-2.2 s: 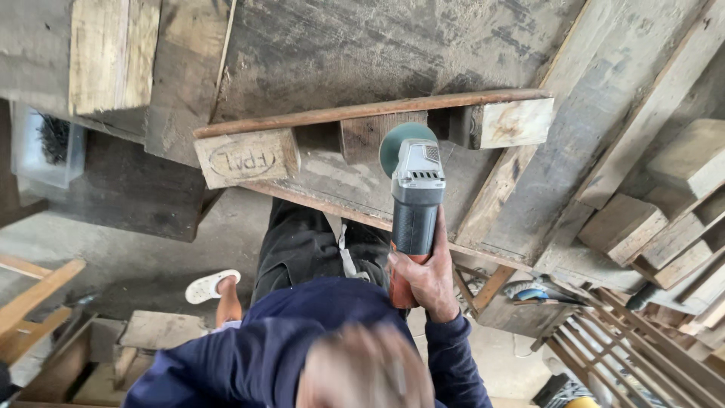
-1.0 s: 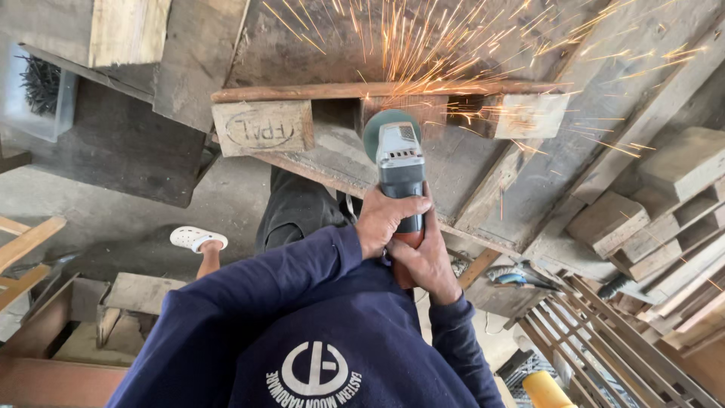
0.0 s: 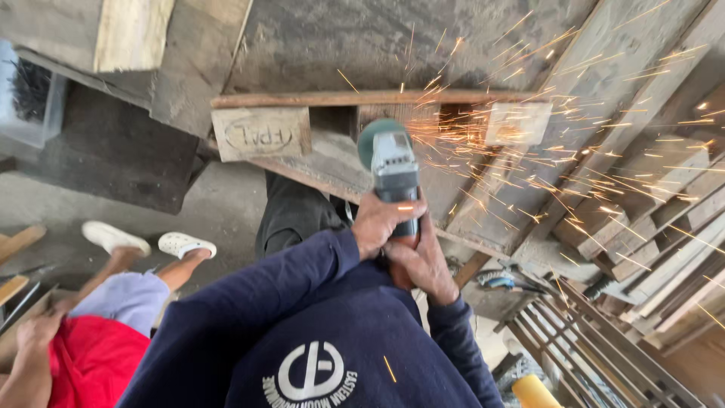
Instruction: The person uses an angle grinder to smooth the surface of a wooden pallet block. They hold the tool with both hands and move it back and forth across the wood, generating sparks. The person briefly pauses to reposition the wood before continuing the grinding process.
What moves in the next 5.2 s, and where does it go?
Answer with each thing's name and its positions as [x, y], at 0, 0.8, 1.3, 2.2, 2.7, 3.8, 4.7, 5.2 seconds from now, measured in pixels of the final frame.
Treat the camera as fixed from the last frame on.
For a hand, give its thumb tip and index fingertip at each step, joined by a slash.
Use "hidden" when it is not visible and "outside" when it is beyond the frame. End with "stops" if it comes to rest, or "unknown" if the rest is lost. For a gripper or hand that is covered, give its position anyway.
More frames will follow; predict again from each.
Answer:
angle grinder: [395, 188] [399, 173] [402, 177] [393, 170] [379, 189] [393, 196] [402, 169] [428, 174]
left hand: [420, 210]/[414, 200] [422, 197]/[418, 189] [426, 196]/[422, 188] [420, 186]/[417, 179] [406, 205]/[399, 195] [423, 213]/[418, 204] [427, 189]/[424, 186] [454, 193]/[447, 188]
right hand: [388, 249]/[414, 192] [389, 234]/[412, 182] [394, 236]/[420, 184] [386, 227]/[408, 184] [376, 247]/[395, 199] [388, 256]/[413, 200] [397, 231]/[417, 184] [420, 230]/[442, 184]

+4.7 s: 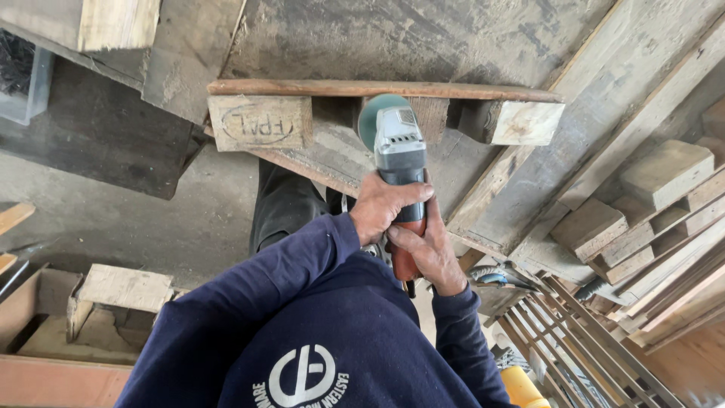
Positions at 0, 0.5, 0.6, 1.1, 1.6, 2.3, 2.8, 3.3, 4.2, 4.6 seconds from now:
angle grinder: [401, 169] [427, 176] [435, 178] [434, 179] [419, 186] [431, 183] [439, 182] [431, 197] [417, 207] [372, 217]
left hand: [425, 192]/[423, 188] [452, 197]/[445, 192] [459, 199]/[453, 194] [459, 203]/[453, 195] [445, 207]/[439, 203] [451, 207]/[445, 199] [460, 207]/[453, 199] [455, 220]/[448, 209] [440, 229]/[435, 214] [397, 234]/[394, 222]
right hand: [392, 232]/[415, 186] [415, 233]/[441, 187] [421, 234]/[449, 188] [422, 237]/[441, 195] [410, 246]/[430, 200] [419, 240]/[440, 194] [428, 239]/[455, 191] [423, 254]/[455, 201] [405, 260]/[440, 204] [373, 277]/[394, 212]

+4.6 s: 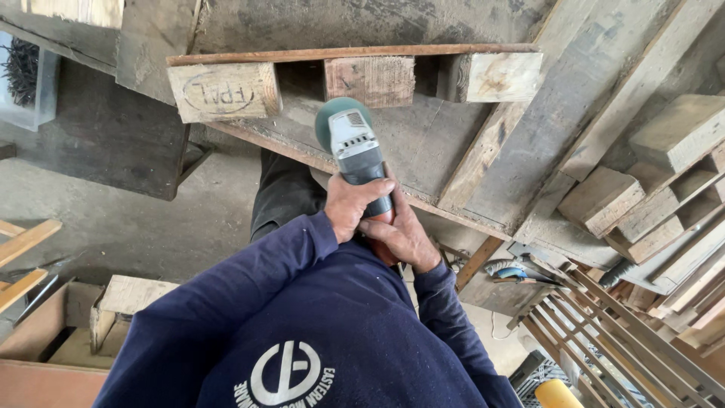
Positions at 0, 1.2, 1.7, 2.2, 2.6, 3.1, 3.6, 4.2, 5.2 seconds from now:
angle grinder: [361, 168] [390, 157] [342, 151] [336, 164] [388, 165] [384, 158] [373, 153] [408, 150] [375, 132]
left hand: [387, 183]/[385, 174] [414, 177]/[407, 167] [366, 172]/[360, 160] [358, 184]/[357, 173] [408, 187]/[407, 174] [406, 180]/[403, 170] [396, 172]/[395, 163] [428, 170]/[427, 164] [394, 150]/[395, 147]
right hand: [363, 227]/[385, 164] [382, 212]/[409, 162] [338, 210]/[362, 161] [328, 221]/[364, 165] [371, 214]/[411, 166] [367, 211]/[405, 164] [362, 206]/[403, 152] [390, 198]/[430, 153] [361, 185]/[403, 138]

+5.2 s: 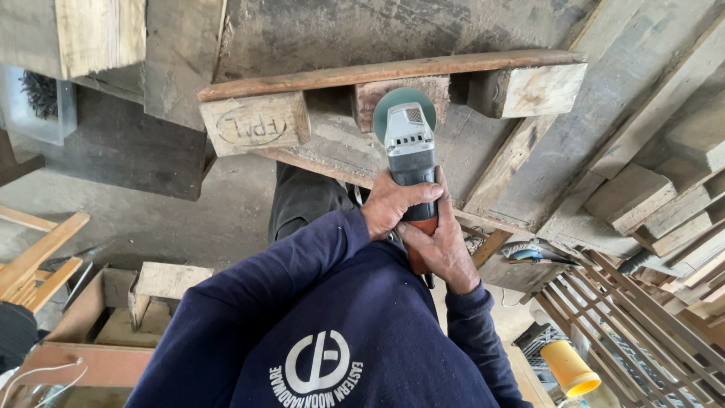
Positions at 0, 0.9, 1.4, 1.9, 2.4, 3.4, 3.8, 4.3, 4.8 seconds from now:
angle grinder: [412, 168] [426, 165] [416, 158] [459, 159] [444, 160] [451, 173] [430, 180] [432, 159] [434, 175]
left hand: [434, 191]/[433, 181] [453, 190]/[450, 178] [442, 180]/[439, 171] [484, 183]/[478, 175] [479, 179]/[471, 171] [482, 190]/[474, 181] [467, 189]/[458, 179] [461, 193]/[453, 182] [464, 195]/[457, 184]
right hand: [401, 227]/[441, 170] [406, 223]/[438, 174] [406, 220]/[445, 159] [444, 216]/[483, 162] [441, 219]/[471, 166] [445, 229]/[467, 175] [429, 230]/[447, 174] [426, 225]/[437, 175] [429, 231]/[444, 179]

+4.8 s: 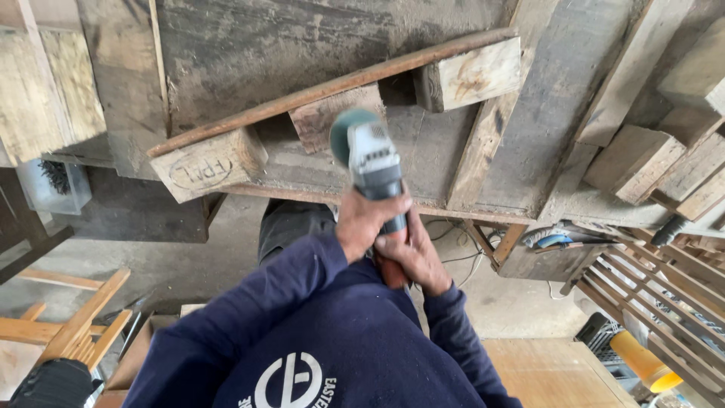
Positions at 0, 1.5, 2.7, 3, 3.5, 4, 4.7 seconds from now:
angle grinder: [378, 182] [411, 183] [368, 195] [352, 197] [358, 207] [363, 203] [352, 204]
left hand: [407, 199]/[401, 188] [441, 204]/[428, 195] [393, 217]/[386, 199] [376, 217]/[372, 198] [384, 229]/[376, 208] [385, 225]/[379, 201] [375, 228]/[370, 204]
right hand: [380, 239]/[397, 185] [416, 236]/[421, 192] [368, 252]/[389, 193] [354, 252]/[372, 191] [358, 263]/[379, 199] [362, 256]/[382, 198] [347, 268]/[376, 197]

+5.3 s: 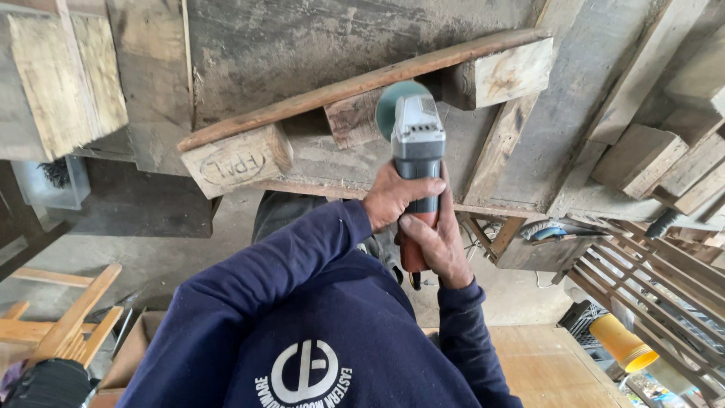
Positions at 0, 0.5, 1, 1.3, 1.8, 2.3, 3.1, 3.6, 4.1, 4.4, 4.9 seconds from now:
angle grinder: [418, 162] [386, 175] [382, 207] [418, 195] [394, 200] [325, 225] [337, 201] [342, 188] [344, 182] [350, 195] [347, 187]
left hand: [438, 186]/[435, 171] [409, 199]/[407, 178] [402, 229]/[400, 207] [436, 217]/[436, 195] [417, 217]/[418, 195] [346, 241]/[339, 224] [361, 207]/[351, 196] [369, 198]/[355, 185] [372, 201]/[356, 185] [373, 207]/[359, 187] [373, 206]/[361, 193]
right hand: [407, 221]/[440, 166] [377, 232]/[412, 174] [374, 265]/[407, 202] [404, 251]/[439, 191] [383, 260]/[415, 195] [335, 276]/[352, 220] [362, 241]/[360, 201] [372, 231]/[365, 202] [375, 230]/[370, 195] [377, 238]/[370, 199] [374, 237]/[368, 205]

